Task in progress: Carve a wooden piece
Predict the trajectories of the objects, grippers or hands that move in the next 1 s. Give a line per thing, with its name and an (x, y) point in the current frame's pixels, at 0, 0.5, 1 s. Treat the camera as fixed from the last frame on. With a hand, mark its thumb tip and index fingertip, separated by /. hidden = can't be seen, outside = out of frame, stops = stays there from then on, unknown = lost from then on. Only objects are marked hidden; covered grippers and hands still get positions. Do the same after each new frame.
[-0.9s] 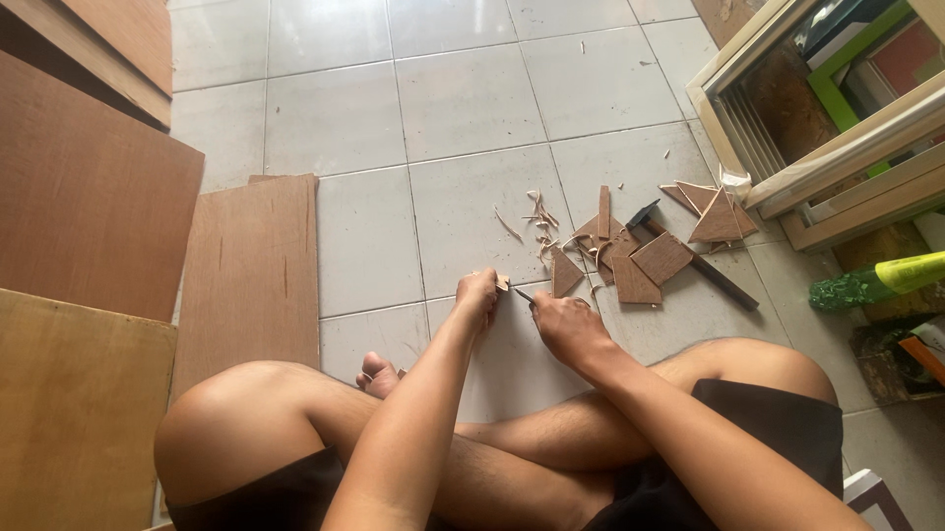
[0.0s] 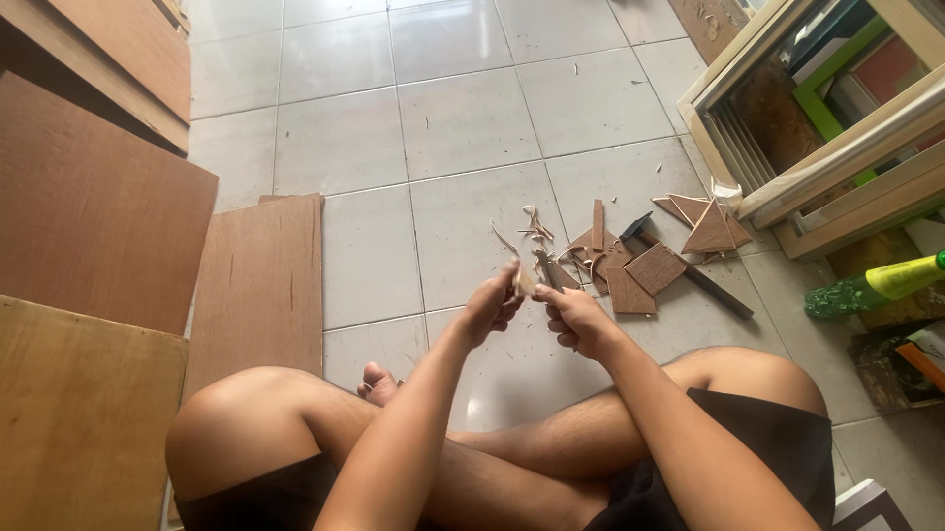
small light wooden piece: (521, 280) (505, 291) (509, 291)
carving knife: (548, 274) (529, 300) (530, 306)
left hand: (520, 262)/(517, 296) (498, 288)/(499, 303) (502, 287)/(509, 300)
right hand: (536, 285)/(537, 300) (535, 303)/(548, 332) (536, 312)/(558, 331)

